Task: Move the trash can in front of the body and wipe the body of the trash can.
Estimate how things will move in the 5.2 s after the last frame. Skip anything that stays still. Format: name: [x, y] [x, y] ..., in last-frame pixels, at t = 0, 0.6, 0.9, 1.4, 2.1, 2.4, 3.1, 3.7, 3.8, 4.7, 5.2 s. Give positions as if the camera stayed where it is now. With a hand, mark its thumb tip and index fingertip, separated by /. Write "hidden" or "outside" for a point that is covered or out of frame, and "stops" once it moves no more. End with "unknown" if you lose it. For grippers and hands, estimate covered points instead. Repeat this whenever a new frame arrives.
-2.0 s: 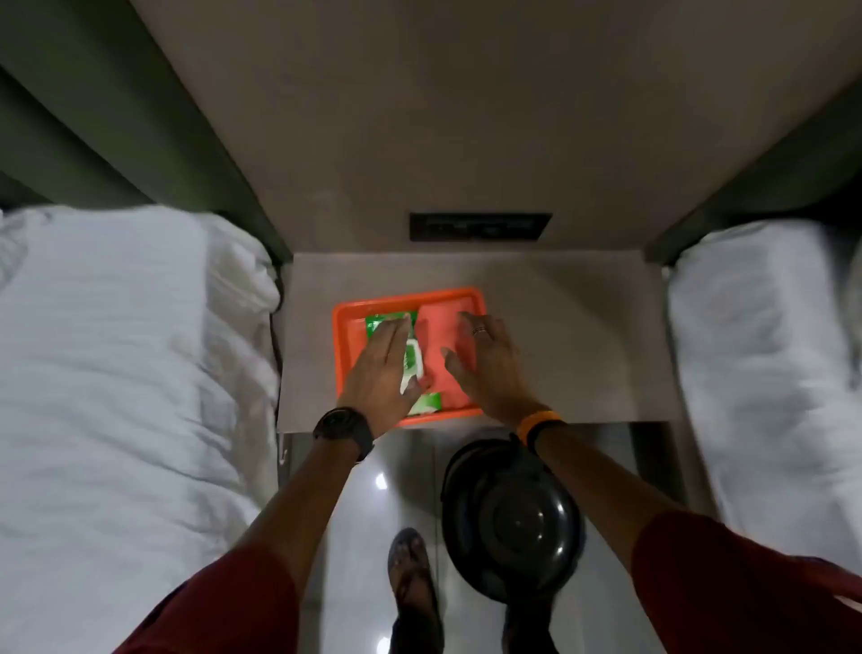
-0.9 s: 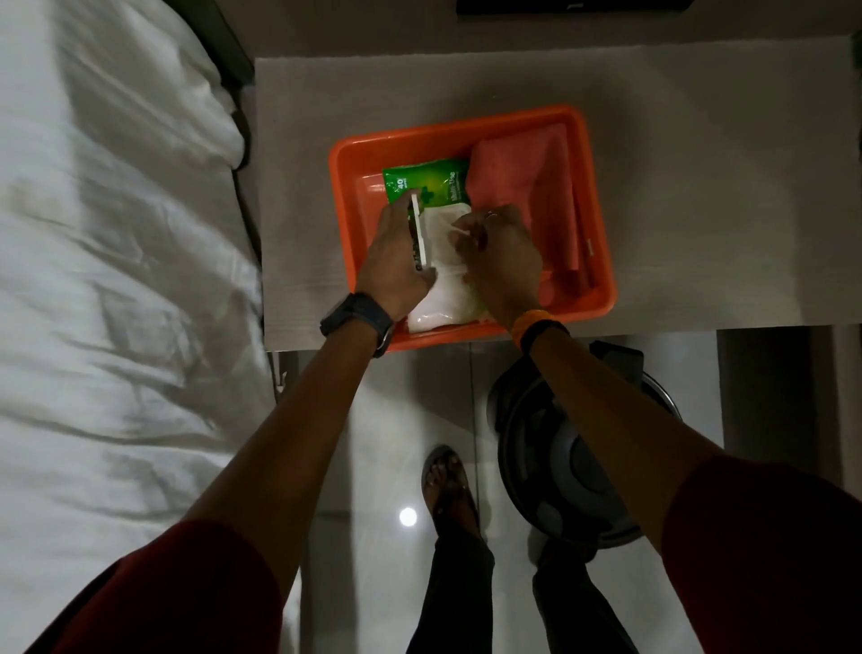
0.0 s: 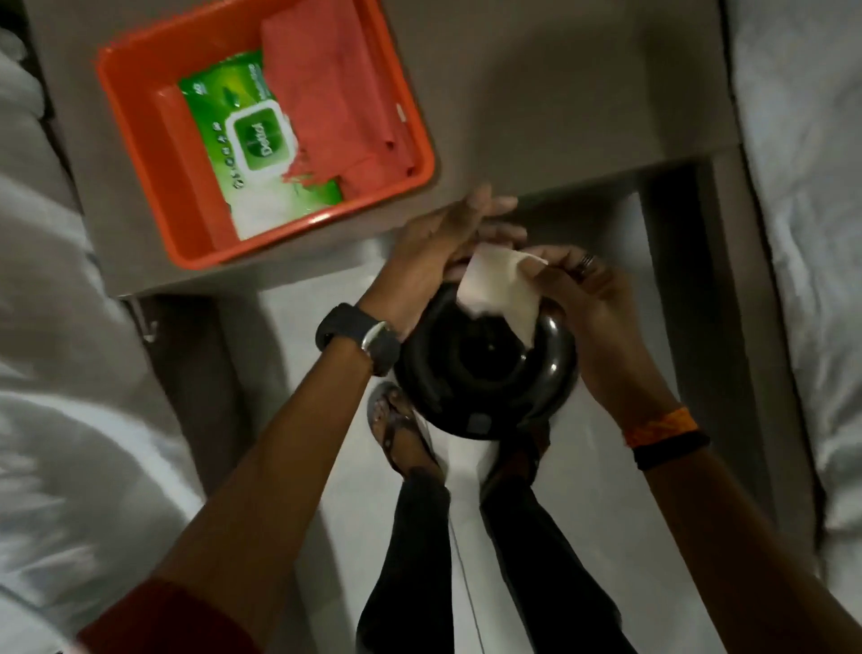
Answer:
black pedal trash can: [485, 359] [485, 359] [470, 344] [446, 364] [439, 375] [448, 374] [467, 380] [485, 383] [488, 381] [505, 379] [463, 387]
white wet wipe: [500, 287] [685, 338] [645, 347] [513, 380] [480, 322] [447, 351] [519, 371] [553, 344] [549, 352] [568, 348] [457, 442]
left hand: [489, 221]/[509, 218] [604, 346]/[621, 301] [554, 397]/[569, 362] [437, 447]/[457, 420] [430, 459]/[441, 436] [434, 462]/[446, 437] [463, 443]/[462, 410] [490, 444]/[480, 417] [492, 431]/[489, 417] [518, 406]/[508, 400] [462, 396]/[455, 391]
right hand: [523, 263]/[516, 264] [702, 338]/[705, 349] [676, 344]/[671, 337] [506, 390]/[512, 372] [493, 335]/[488, 313] [459, 383]/[443, 355] [516, 399]/[521, 363] [540, 372]/[548, 342] [545, 377]/[549, 352] [555, 371]/[563, 344] [488, 448]/[497, 406]

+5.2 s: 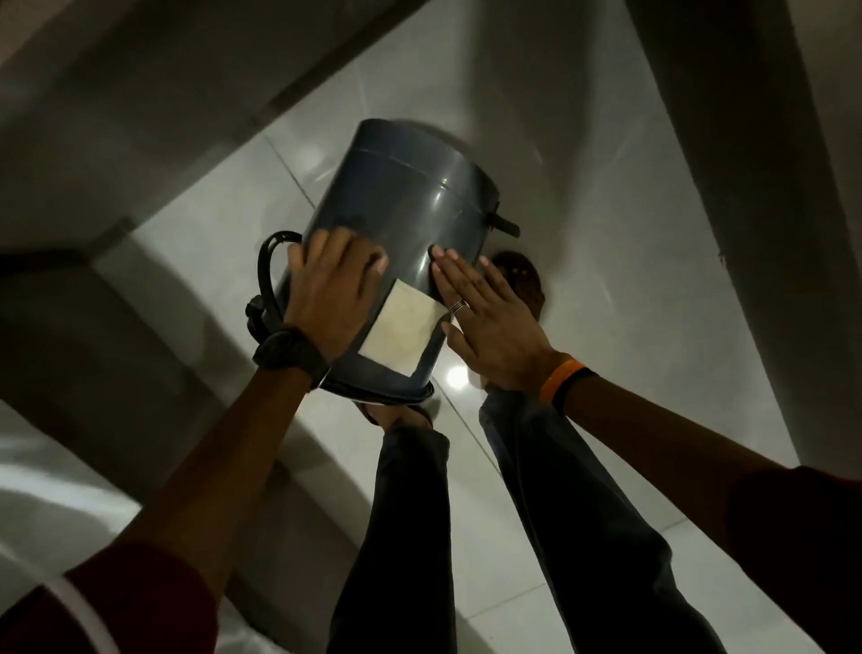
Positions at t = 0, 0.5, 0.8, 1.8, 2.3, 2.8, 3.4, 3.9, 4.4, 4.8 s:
black pedal trash can: [393, 256] [385, 266] [375, 246] [357, 257] [389, 299] [376, 281] [392, 273] [425, 243] [379, 296] [370, 302]
white wet wipe: [403, 326] [430, 326] [453, 171] [400, 141] [477, 196] [475, 191] [491, 190] [525, 155] [474, 181] [486, 198]
left hand: [375, 264]/[371, 261] [375, 395]/[368, 370] [376, 368]/[376, 354] [432, 300]/[394, 275] [392, 209]/[341, 203] [479, 189]/[455, 207] [394, 176]/[372, 229] [395, 167]/[379, 215] [320, 294]/[319, 284] [340, 360]/[324, 359]
right hand: [445, 321]/[442, 266] [404, 365]/[391, 314] [439, 183]/[457, 136] [406, 158]/[390, 144] [494, 224]/[489, 223] [489, 232]/[467, 237] [489, 210]/[486, 198] [510, 184]/[515, 156] [459, 213]/[480, 171] [468, 237]/[493, 193]

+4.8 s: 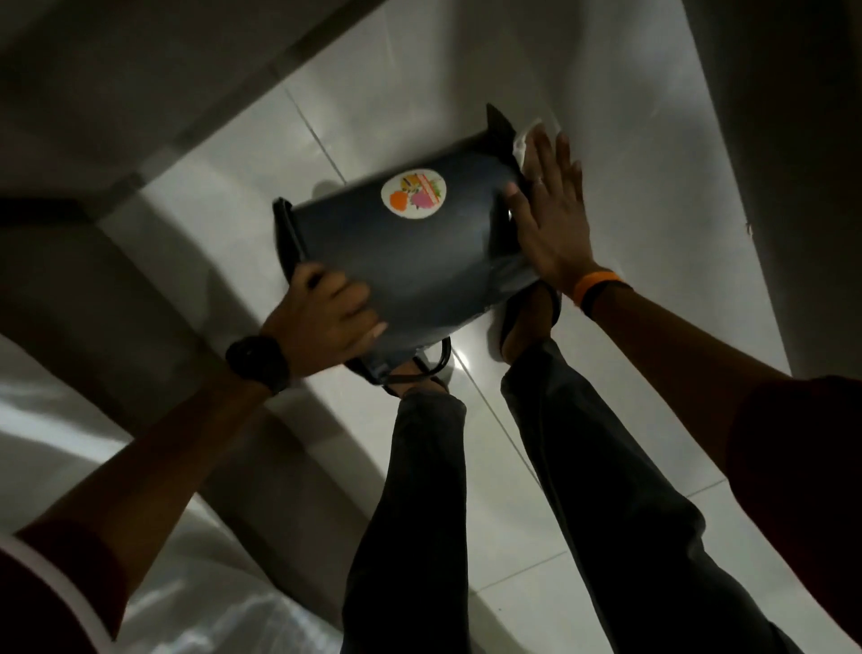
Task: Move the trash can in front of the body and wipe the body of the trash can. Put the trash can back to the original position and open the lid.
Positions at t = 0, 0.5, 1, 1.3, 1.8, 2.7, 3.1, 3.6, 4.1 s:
black pedal trash can: [408, 253] [418, 218] [433, 194] [448, 183] [466, 165] [471, 212] [485, 218] [441, 178] [432, 170]
white wet wipe: [531, 146] [415, 252] [499, 177] [587, 145] [609, 151] [604, 214] [592, 232] [574, 258] [515, 253]
left hand: [377, 313]/[359, 313] [355, 150]/[336, 202] outside/[370, 78] outside/[415, 51] outside [589, 224]/[529, 137] [533, 338]/[580, 277] [485, 313]/[505, 253] outside
right hand: [510, 188]/[536, 142] [424, 315]/[420, 253] [526, 236]/[487, 207] [593, 149]/[566, 165] [601, 151]/[577, 167] [604, 217]/[590, 234] [585, 273]/[554, 268] [572, 275]/[570, 270] [519, 259]/[515, 241]

